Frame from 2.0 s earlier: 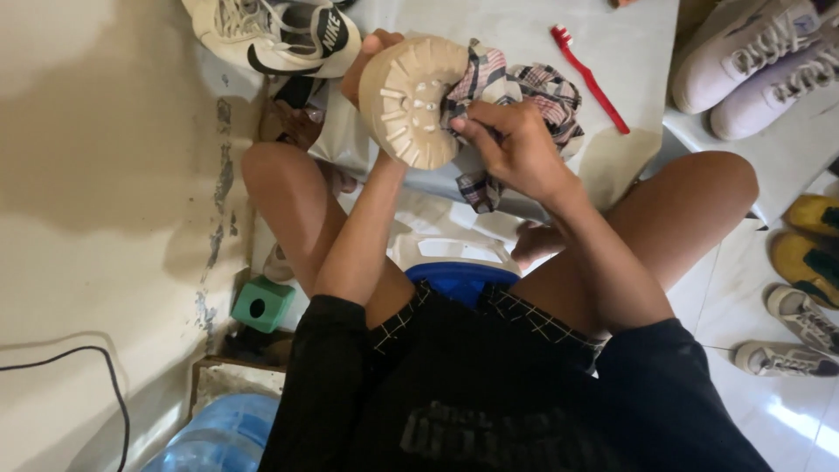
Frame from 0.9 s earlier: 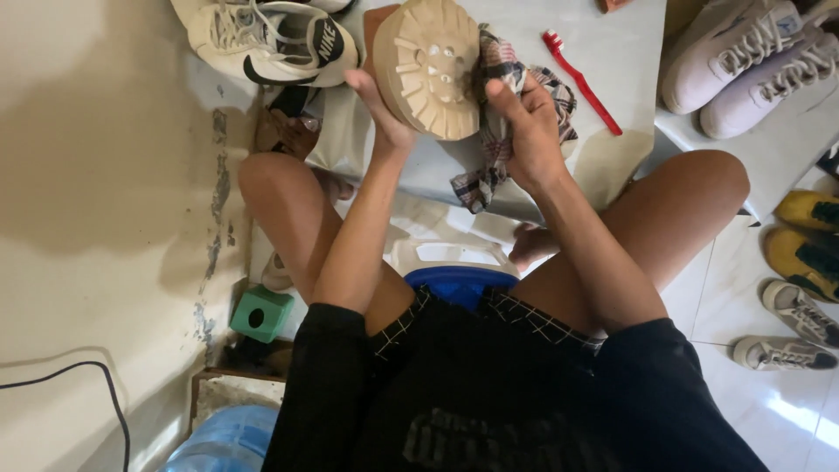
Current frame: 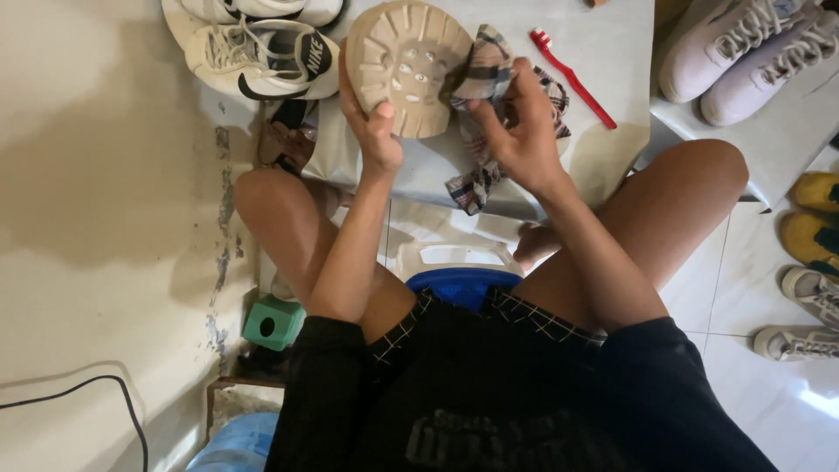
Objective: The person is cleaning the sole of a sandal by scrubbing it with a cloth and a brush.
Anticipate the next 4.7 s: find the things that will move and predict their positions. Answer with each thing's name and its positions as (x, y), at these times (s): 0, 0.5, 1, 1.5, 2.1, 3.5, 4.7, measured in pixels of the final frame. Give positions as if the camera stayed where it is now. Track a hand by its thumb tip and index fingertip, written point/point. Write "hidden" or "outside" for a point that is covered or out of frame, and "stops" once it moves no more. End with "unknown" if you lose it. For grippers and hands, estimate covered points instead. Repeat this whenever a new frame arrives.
beige sandal: (409, 69) (415, 79) (407, 73) (377, 79) (394, 71) (397, 97) (432, 90)
plaid cloth: (490, 100) (520, 87) (478, 101) (544, 88) (519, 107) (525, 88) (480, 111)
left hand: (386, 104)/(347, 41) (400, 117)/(378, 44) (388, 110)/(344, 51) (284, 77)/(299, 57) (358, 101)/(327, 39) (312, 60)/(346, 41) (404, 59)/(428, 10)
right hand: (471, 96)/(480, 78) (464, 110)/(472, 108) (478, 93)/(484, 86) (605, 32)/(613, 4) (425, 119)/(419, 101) (570, 59)/(567, 16) (453, 95)/(486, 39)

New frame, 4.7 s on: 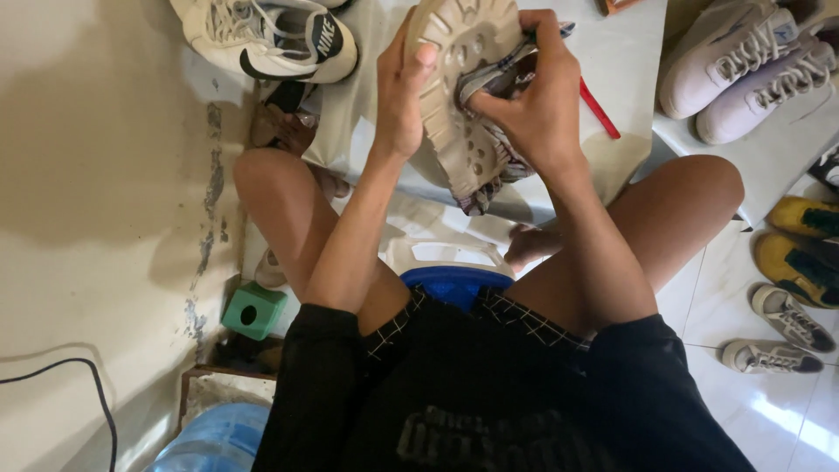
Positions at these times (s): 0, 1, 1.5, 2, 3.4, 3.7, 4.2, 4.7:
beige sandal: (455, 85) (483, 64) (456, 87) (474, 85) (478, 89) (488, 75) (494, 96) (477, 89)
plaid cloth: (498, 111) (518, 121) (534, 108) (524, 117) (535, 70) (523, 123) (529, 128) (539, 113)
left hand: (432, 50)/(457, 3) (494, 93)/(476, 12) (418, 54)/(406, 83) (448, 64)/(459, 53) (458, 68)/(465, 37) (491, 83)/(486, 66) (484, 87)/(486, 74) (454, 68)/(452, 49)
right hand: (472, 92)/(511, 38) (540, 56)/(562, 39) (580, 49)/(574, 50) (519, 63)/(541, 72) (515, 66)/(578, 13) (511, 64)/(543, 17) (553, 46)/(555, 17) (551, 53)/(565, 53)

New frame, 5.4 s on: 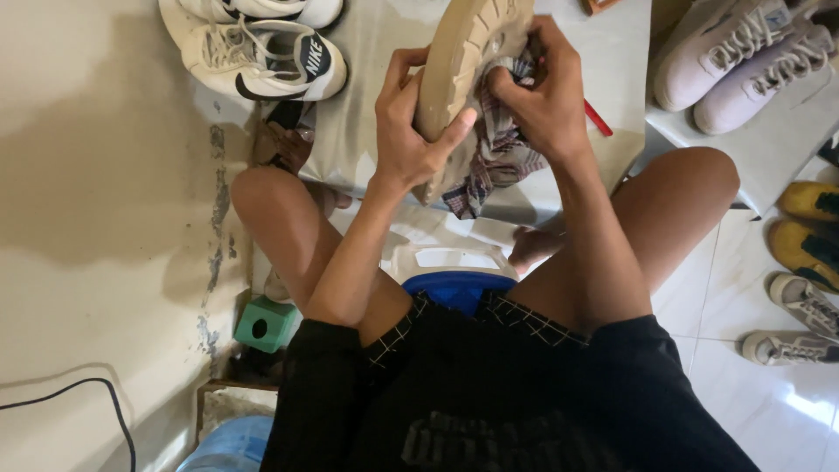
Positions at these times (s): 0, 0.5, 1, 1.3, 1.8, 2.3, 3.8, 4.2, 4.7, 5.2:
beige sandal: (467, 79) (467, 97) (445, 95) (457, 92) (465, 75) (448, 96) (476, 101) (447, 97) (442, 96) (437, 94)
plaid cloth: (501, 139) (524, 129) (507, 123) (507, 133) (498, 146) (516, 120) (515, 142) (522, 120) stops
left hand: (471, 112)/(455, 67) (451, 94)/(446, 62) (419, 83)/(418, 38) (438, 93)/(431, 60) (473, 110)/(451, 50) (415, 75)/(431, 50) (459, 93)/(459, 73) (416, 72)/(403, 102) (414, 72)/(410, 93) (407, 71)/(418, 67)
right hand: (499, 67)/(506, 36) (527, 69)/(539, 20) (521, 68)/(521, 95) (504, 55)/(515, 32) (494, 68)/(508, 40) (541, 49)/(528, 43) (524, 32)/(535, 64) (571, 39)/(565, 41) (563, 71)/(543, 56) (589, 42)/(571, 34)

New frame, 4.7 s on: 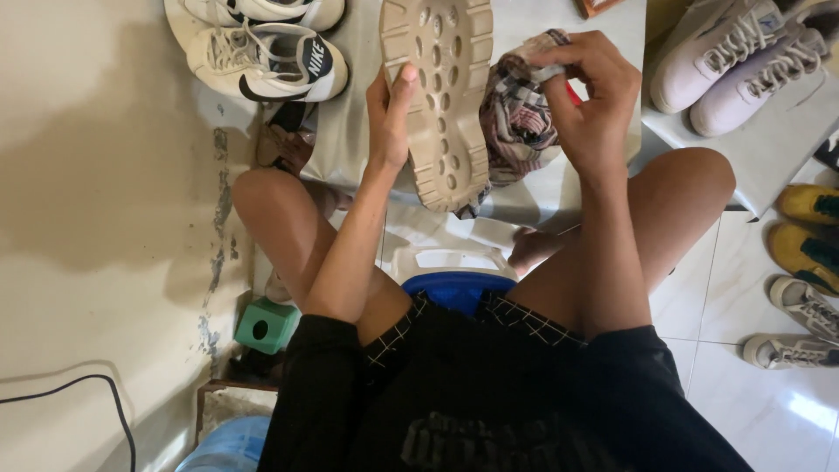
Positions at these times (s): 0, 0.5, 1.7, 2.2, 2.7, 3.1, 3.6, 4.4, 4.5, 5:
beige sandal: (440, 94) (435, 93) (431, 93) (427, 94) (426, 92) (424, 95) (410, 94) (418, 82) (419, 80) (412, 69)
plaid cloth: (519, 115) (523, 114) (520, 112) (513, 118) (509, 128) (484, 115) (486, 138) (453, 81) (454, 80) (460, 72)
left hand: (413, 71)/(409, 92) (406, 70)/(417, 67) (397, 69)/(413, 68) (389, 68)/(409, 44) (388, 65)/(404, 43) (393, 68)/(403, 74) (370, 62)/(362, 93) (412, 79)/(408, 43) (412, 80)/(407, 45) (416, 84)/(403, 57)
right hand: (558, 69)/(538, 54) (583, 41)/(565, 33) (629, 61)/(530, 48) (530, 73)/(513, 75) (542, 80)/(519, 82) (455, 134)/(462, 142) (488, 109)/(482, 107) (435, 67)/(470, 102) (434, 65)/(465, 99) (428, 79)/(447, 113)

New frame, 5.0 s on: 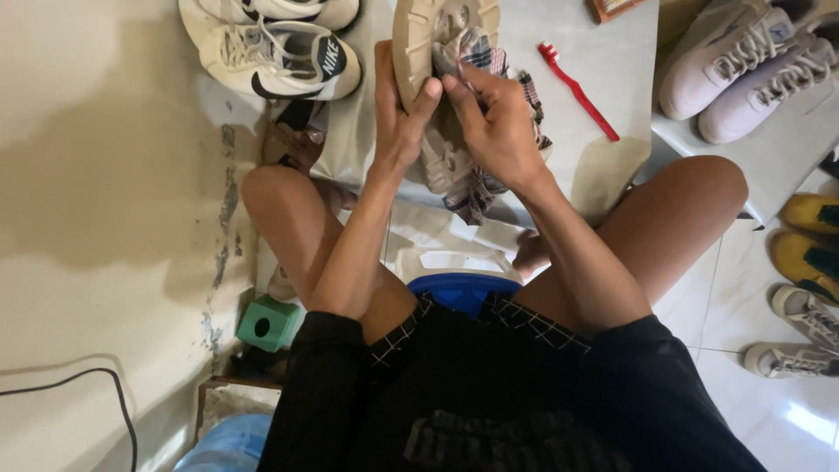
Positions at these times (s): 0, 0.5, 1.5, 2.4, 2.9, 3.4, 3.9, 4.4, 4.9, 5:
beige sandal: (433, 68) (437, 76) (432, 92) (423, 78) (423, 83) (418, 75) (425, 64) (421, 67) (421, 54) (419, 51)
plaid cloth: (480, 72) (474, 102) (475, 70) (473, 102) (498, 100) (492, 75) (486, 77) (514, 95) (500, 60) (495, 57)
left hand: (436, 82)/(423, 56) (428, 84)/(422, 47) (388, 89)/(400, 106) (394, 80)/(381, 80) (367, 81)/(401, 49) (372, 87)/(389, 43) (422, 102)/(409, 40) (374, 80)/(408, 29) (417, 89)/(391, 24) (423, 86)/(396, 25)
right hand: (448, 78)/(465, 113) (466, 57)/(490, 95) (456, 71)/(496, 105) (465, 76)/(472, 91) (489, 71)/(504, 111) (455, 80)/(482, 118) (452, 81)/(468, 112) (525, 36)/(533, 91) (448, 55)/(466, 91) (444, 71)/(457, 93)

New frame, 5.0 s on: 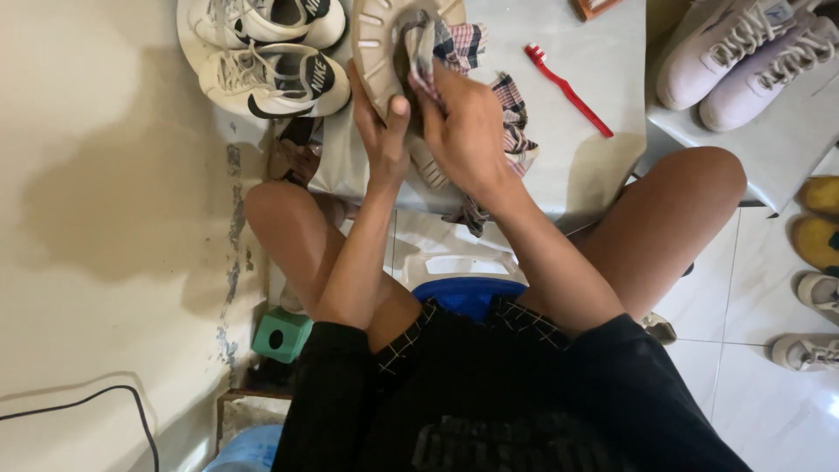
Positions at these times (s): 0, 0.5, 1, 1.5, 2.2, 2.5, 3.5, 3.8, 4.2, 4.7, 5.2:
beige sandal: (396, 68) (408, 74) (416, 86) (404, 74) (408, 82) (403, 71) (411, 84) (417, 82) (432, 78) (425, 86) (419, 86)
plaid cloth: (469, 68) (468, 78) (489, 127) (459, 85) (479, 129) (454, 78) (477, 122) (481, 128) (485, 137) (489, 122) (478, 135)
left hand: (401, 102)/(374, 45) (418, 109)/(392, 61) (394, 100)/(368, 47) (421, 112)/(389, 64) (404, 107)/(383, 58) (424, 106)/(397, 66) (417, 106)/(391, 62) (436, 115)/(413, 71) (451, 122)/(426, 77) (417, 109)/(401, 62) (410, 106)/(397, 65)
right hand: (421, 86)/(436, 106) (438, 82)/(448, 110) (446, 71)/(468, 98) (428, 77)/(457, 118) (458, 51)/(480, 80) (438, 66)/(446, 84) (489, 67)/(472, 42) (476, 52)/(469, 12) (470, 55)/(478, 15) (528, 39)/(521, 38) (479, 46)/(488, 44)

